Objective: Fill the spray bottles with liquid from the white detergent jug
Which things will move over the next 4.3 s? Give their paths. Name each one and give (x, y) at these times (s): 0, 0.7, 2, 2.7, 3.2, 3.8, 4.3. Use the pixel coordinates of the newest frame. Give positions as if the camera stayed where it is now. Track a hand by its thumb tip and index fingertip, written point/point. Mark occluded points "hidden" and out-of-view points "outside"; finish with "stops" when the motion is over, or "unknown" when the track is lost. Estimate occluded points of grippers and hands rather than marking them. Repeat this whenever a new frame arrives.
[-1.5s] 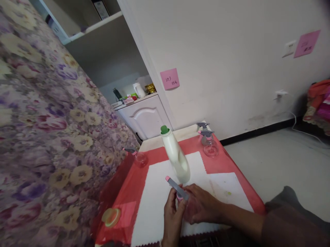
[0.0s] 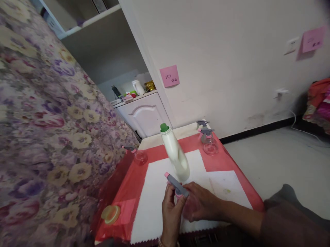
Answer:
clear pink spray bottle: (189, 206) (187, 204) (188, 206) (168, 198) (161, 195) (164, 194) (164, 194)
grey and pink trigger spray head with tube: (176, 185) (147, 187) (146, 187) (142, 189) stops
left hand: (185, 192)/(181, 184) (159, 192)/(154, 179) (140, 194)/(146, 191) (136, 196)/(140, 188) (155, 200)/(153, 186) (163, 205)/(158, 183) (162, 207)/(160, 185)
right hand: (192, 222)/(181, 191) (193, 222)/(182, 190) (196, 222)/(185, 191) (170, 215)/(168, 186) (164, 210)/(166, 184) (167, 165)/(173, 163) (168, 158)/(175, 168)

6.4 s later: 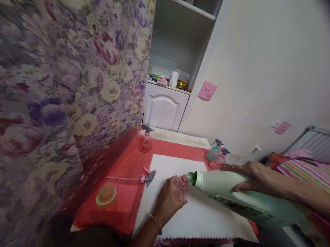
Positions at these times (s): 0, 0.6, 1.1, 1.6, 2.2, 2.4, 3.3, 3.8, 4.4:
right hand: (234, 188)/(222, 172) (232, 185)/(220, 166) stops

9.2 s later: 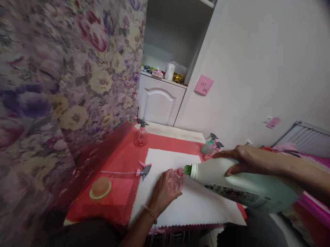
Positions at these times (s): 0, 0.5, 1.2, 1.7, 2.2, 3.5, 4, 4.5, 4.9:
clear pink spray bottle: (175, 181) (175, 181) (175, 181) (175, 181) (175, 182) (181, 186) (181, 187) (192, 193) (192, 192)
grey and pink trigger spray head with tube: (145, 170) (145, 170) (145, 170) (145, 170) (145, 170) (145, 170) (146, 170) (156, 165) (166, 159)
white detergent jug with green spout: (240, 183) (241, 183) (241, 183) (240, 184) (231, 193) (192, 148) stops
left hand: (179, 194)/(173, 171) (179, 194)/(173, 170) (179, 194)/(173, 170) (179, 194)/(173, 170) (174, 194)/(172, 170) (178, 199)/(178, 180) (140, 175)/(144, 170) unknown
right hand: (225, 173)/(213, 157) (225, 172)/(213, 157) (225, 173)/(213, 157) (227, 174)/(213, 158) (229, 182)/(217, 165) (197, 187)/(198, 173) (180, 203)/(184, 175) (193, 208)/(195, 180) (191, 208)/(195, 179)

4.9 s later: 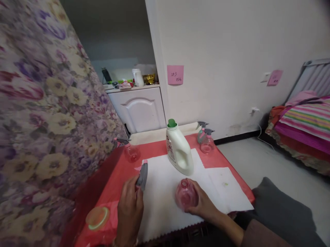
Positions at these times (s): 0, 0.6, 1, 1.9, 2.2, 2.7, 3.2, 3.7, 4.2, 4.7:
clear pink spray bottle: (186, 195) (186, 193) (186, 193) (187, 195) (187, 195) (192, 199) (191, 199) (191, 198) stops
grey and pink trigger spray head with tube: (142, 176) (143, 179) (172, 170) (183, 178) (182, 177) (182, 178) (182, 176) (182, 174) (181, 175) (183, 173)
left hand: (140, 187)/(141, 177) (155, 186)/(145, 173) (179, 178)/(173, 170) (188, 186)/(186, 178) (186, 188)/(186, 179) (188, 187)/(187, 179) (185, 189)/(183, 179) (185, 188)/(180, 179) (183, 189)/(182, 178) (186, 174)/(186, 175)
right hand: (187, 211)/(187, 180) (187, 211)/(187, 179) (185, 211)/(187, 179) (185, 212)/(186, 178) (185, 213)/(186, 178) (193, 194)/(189, 175) (188, 185)/(183, 185) (188, 184)/(186, 183) (185, 186)/(184, 183) (183, 187)/(183, 183)

